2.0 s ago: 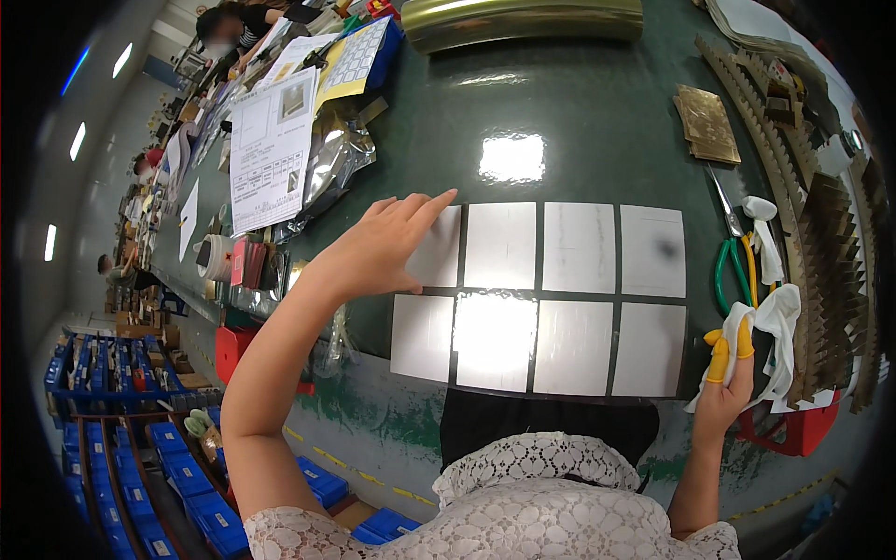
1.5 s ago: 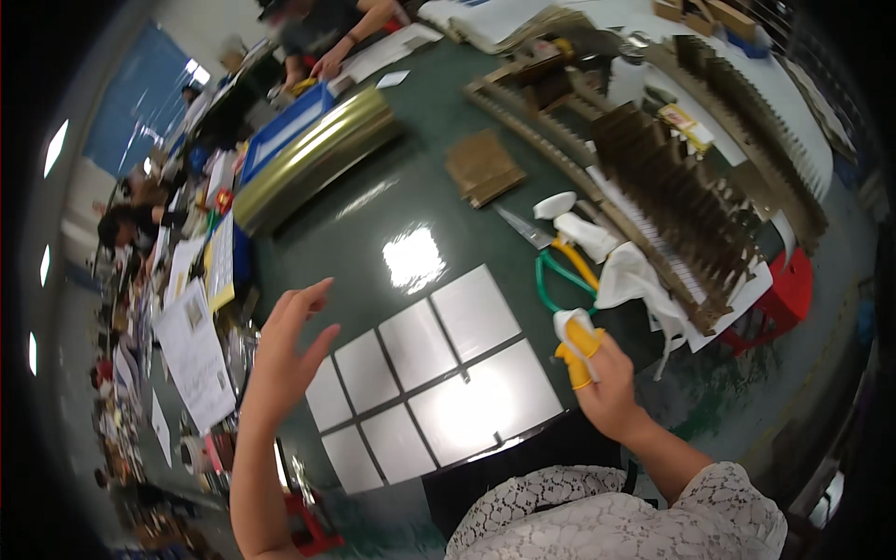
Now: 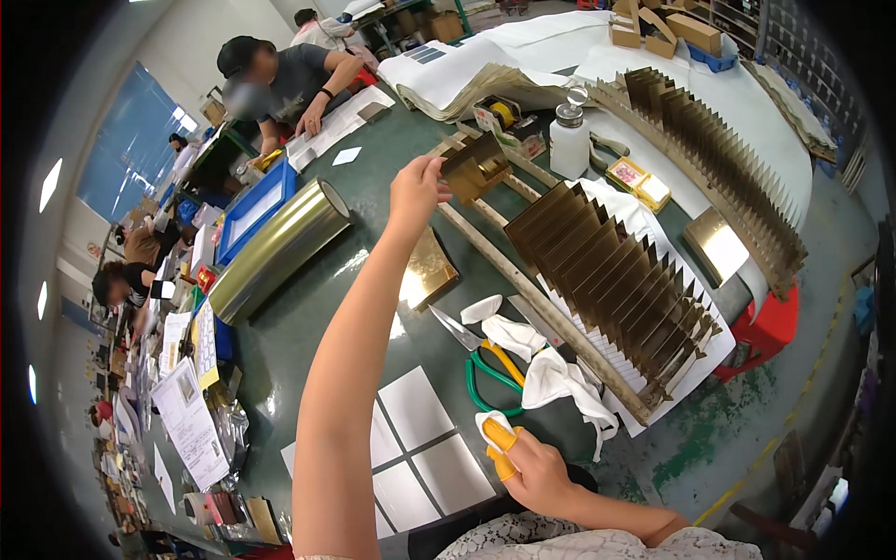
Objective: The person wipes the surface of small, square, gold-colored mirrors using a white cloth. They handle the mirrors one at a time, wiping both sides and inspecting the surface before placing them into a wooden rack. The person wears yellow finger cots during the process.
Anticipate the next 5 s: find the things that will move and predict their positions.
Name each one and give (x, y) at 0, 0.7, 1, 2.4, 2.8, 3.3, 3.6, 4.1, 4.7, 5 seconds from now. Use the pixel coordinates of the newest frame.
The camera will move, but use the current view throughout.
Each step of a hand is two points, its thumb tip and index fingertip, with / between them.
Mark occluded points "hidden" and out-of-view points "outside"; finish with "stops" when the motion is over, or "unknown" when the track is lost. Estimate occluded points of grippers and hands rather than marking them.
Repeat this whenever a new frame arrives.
white wiping cloth: (491, 426) (530, 417) (517, 443) (467, 478) (494, 443) (485, 439) (492, 429) (489, 419) (518, 401) (538, 405)
square gold mirror: (476, 168) (426, 420) (441, 469) (407, 469) (402, 472) (408, 471) (413, 476) stops
left hand: (436, 160)/(444, 162) (370, 409)/(393, 412) (395, 454)/(416, 454) (445, 491)/(370, 445) (447, 489)/(368, 447) (448, 490)/(383, 447) (452, 495)/(391, 453) (457, 496)/(400, 454) (448, 496)/(387, 453) (450, 503)/(390, 445)
right hand: (496, 464)/(501, 455) (526, 431)/(524, 387) (510, 460)/(512, 414) (485, 500)/(466, 482) (502, 475)/(492, 460) (496, 470)/(483, 450) (499, 460)/(490, 444) (496, 452)/(494, 444) (532, 432)/(508, 406) (558, 436)/(527, 415)

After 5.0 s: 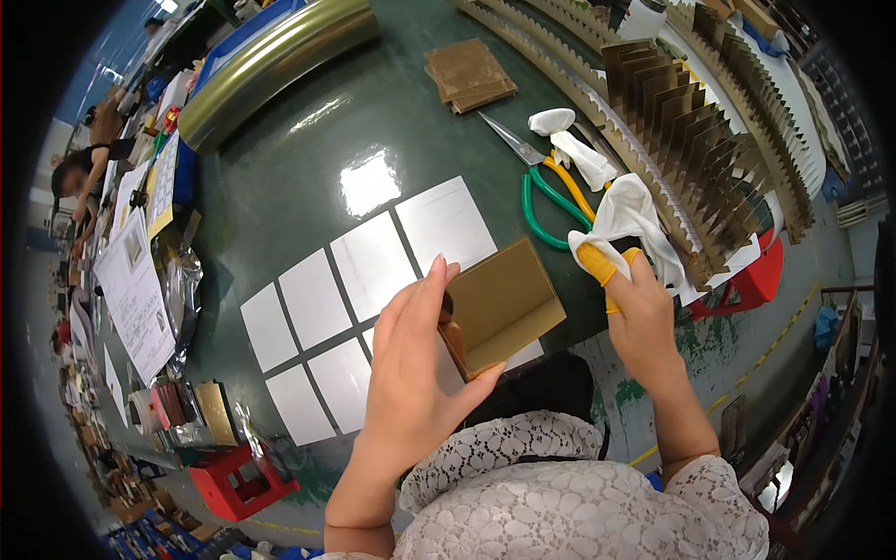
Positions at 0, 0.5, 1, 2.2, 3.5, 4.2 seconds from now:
white wiping cloth: (599, 249) (557, 289) (545, 355) (565, 277) (560, 308) (720, 222)
square gold mirror: (501, 305) (480, 339) (458, 331) (465, 317) (549, 415) (527, 406)
left hand: (491, 364)/(447, 255) (462, 389)/(436, 265) (448, 382)/(407, 263) (450, 373)/(414, 261) (500, 473)/(540, 345) (488, 454)/(513, 332)
right hand: (612, 292)/(588, 257) (573, 316)/(545, 296) (561, 379)/(529, 371) (580, 309)/(552, 266) (581, 324)/(569, 322) (718, 230)/(695, 196)

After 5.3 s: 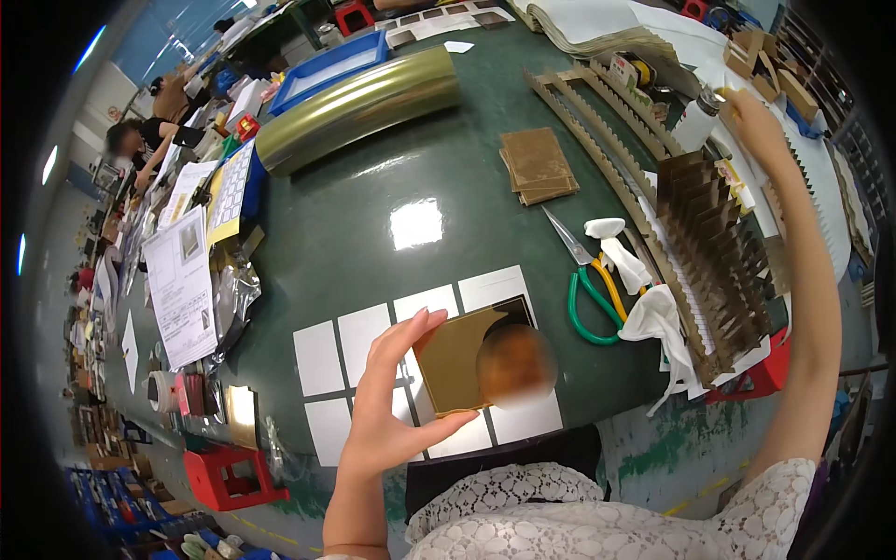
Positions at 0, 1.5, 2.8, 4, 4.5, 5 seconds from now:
white wiping cloth: hidden (592, 359) (552, 433) (614, 354) stops
square gold mirror: (476, 357) (539, 410) (525, 396) (536, 378) stops
left hand: (473, 409)/(428, 310) (514, 450)/(508, 360) (507, 436)/(494, 344) (524, 429)/(505, 327) (467, 351)/(489, 347) (471, 354)/(492, 358)
right hand: (733, 108)/(721, 93) (622, 392)/(619, 375) (578, 442)/(591, 445) (596, 376)/(605, 319) stops

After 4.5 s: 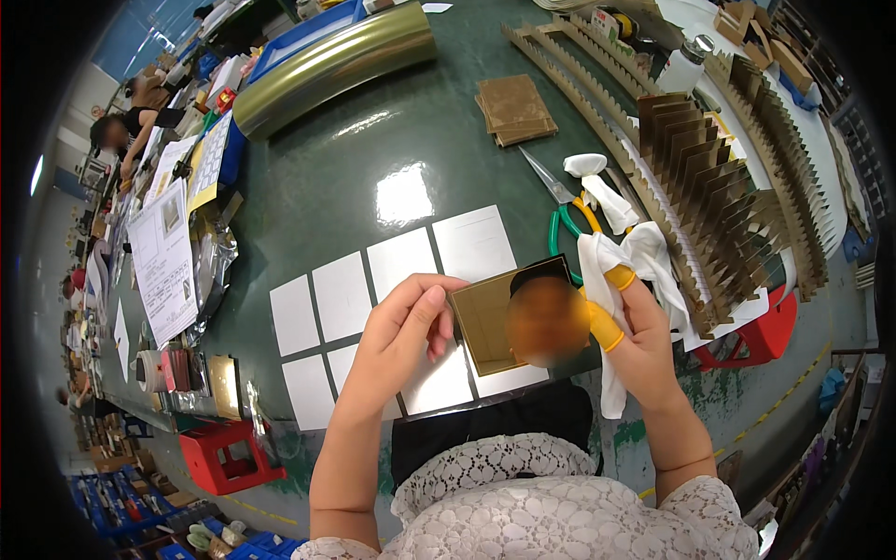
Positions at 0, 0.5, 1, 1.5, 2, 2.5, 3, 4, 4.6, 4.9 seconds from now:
white wiping cloth: (602, 291) (596, 291) (591, 290) (592, 291) (590, 291) (624, 275) (612, 284) (581, 274) (592, 275) (597, 279)
square gold mirror: (517, 315) (515, 318) (511, 324) (512, 325) (510, 324) (500, 179) (637, 85) (663, 95) stops
square gold mirror: hidden hidden hidden hidden hidden hidden hidden hidden (648, 106) (602, 59)
left hand: (439, 291)/(464, 288) (443, 294)/(467, 300) (442, 294)/(464, 303) (443, 296)/(465, 307) (440, 296)/(463, 305) (418, 188)/(436, 191) (602, 71)/(600, 72) (620, 92)/(617, 93) (625, 92)/(623, 100) (547, 36)/(553, 47)
right hand: (585, 318)/(591, 258) (581, 317)/(588, 256) (579, 316)/(583, 260) (579, 320)/(583, 262) (578, 320)/(583, 261) (601, 310)/(605, 271) (592, 318)/(597, 299) (573, 319)/(583, 296) (581, 314)/(592, 303) (583, 314)/(589, 300)

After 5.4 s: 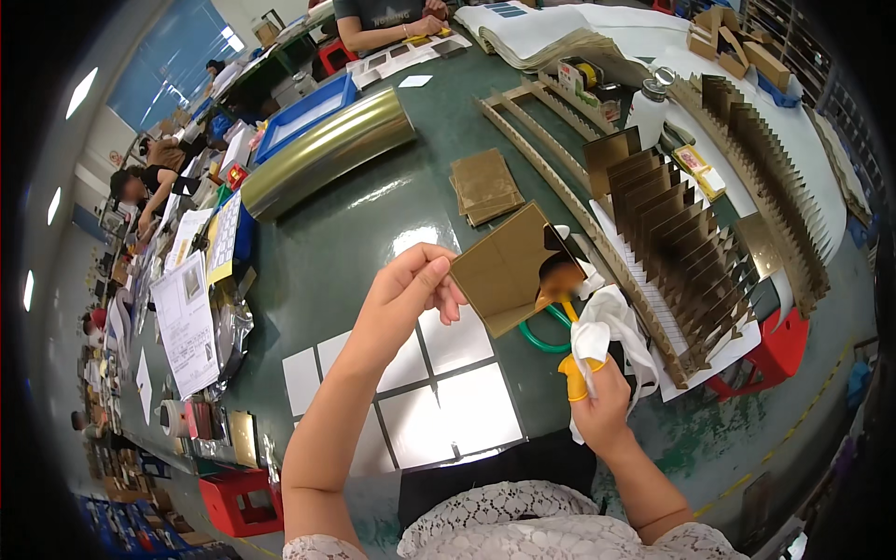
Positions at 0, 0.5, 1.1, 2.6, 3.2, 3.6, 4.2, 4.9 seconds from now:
white wiping cloth: (589, 344) (588, 343) (581, 345) (577, 337) (590, 324) stops
square gold mirror: (515, 269) (512, 236) (617, 137) (613, 151) stops
square gold mirror: hidden hidden hidden hidden (849, 321) (822, 293) (821, 344) (500, 412)
left hand: (440, 257)/(459, 268) (443, 229)/(457, 237) (584, 129)/(578, 137) (476, 219)/(470, 193) (492, 370)/(508, 333) (366, 341)/(363, 308) (463, 406)/(475, 383) (461, 419)/(482, 398)
right hand: (573, 374)/(575, 352) (569, 377)/(573, 358) (562, 375)/(572, 366) (556, 372)/(572, 366) (633, 393)/(692, 340) (814, 286)/(851, 261) (780, 395)/(857, 278) (544, 404)/(561, 328)

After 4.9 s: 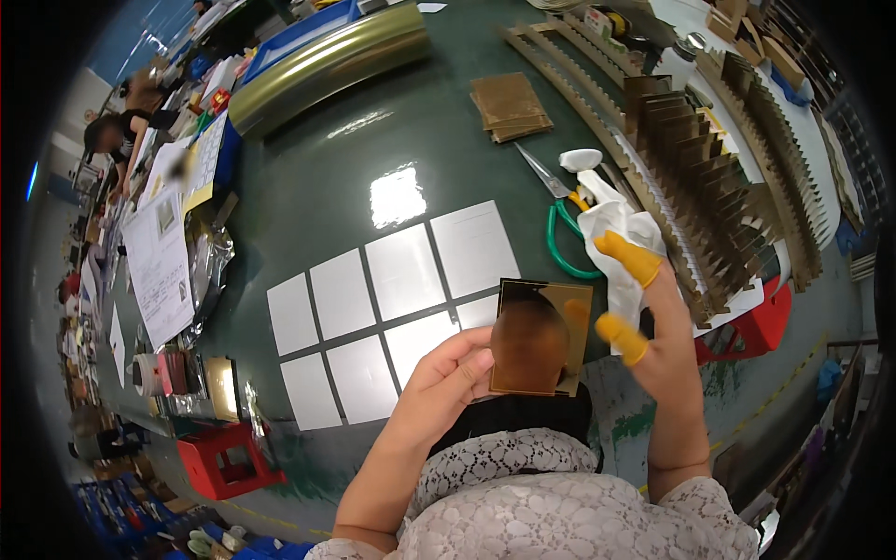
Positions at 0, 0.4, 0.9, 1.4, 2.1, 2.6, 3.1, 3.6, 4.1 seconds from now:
square gold mirror: (540, 337) (521, 340) (533, 338) (534, 339) (511, 326) (504, 322) (480, 312) (465, 315) (621, 57)
left hand: (486, 350)/(504, 327) (462, 353)/(490, 331) (472, 350)/(497, 329) (471, 352)/(497, 330) (459, 345)/(481, 320) (451, 341)/(471, 315) (438, 331)/(456, 307) (447, 330)/(455, 303) (382, 350)/(397, 325)
right hand: (593, 328)/(612, 245) (598, 297)/(572, 284) (599, 306)/(575, 290) (596, 305)/(573, 290) (606, 293)/(587, 257) (605, 292)/(596, 243) (578, 302)/(583, 239) (477, 350)/(436, 285) (605, 53)/(627, 25)

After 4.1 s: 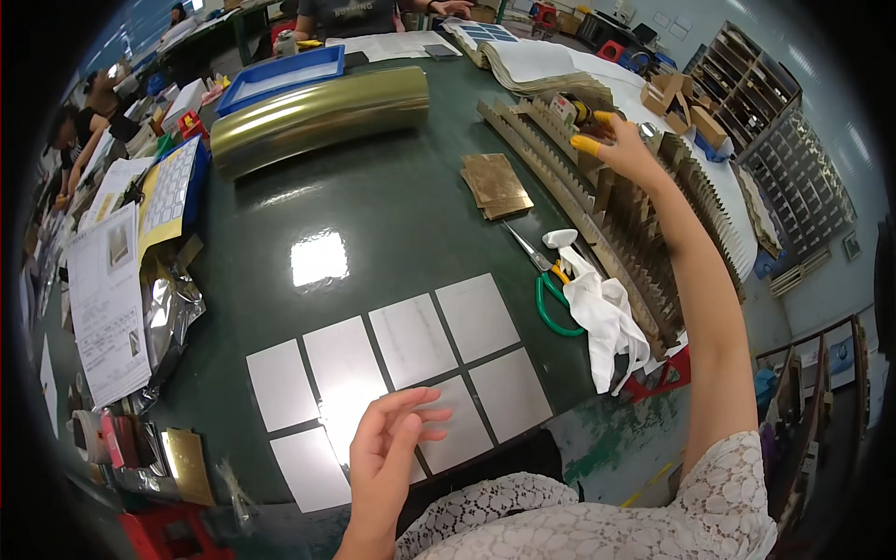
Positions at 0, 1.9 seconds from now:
square gold mirror: (599, 151) (630, 173)
left hand: (415, 417)/(422, 392) (450, 404)/(443, 377)
right hand: (575, 143)/(591, 116) (741, 280)/(766, 265)

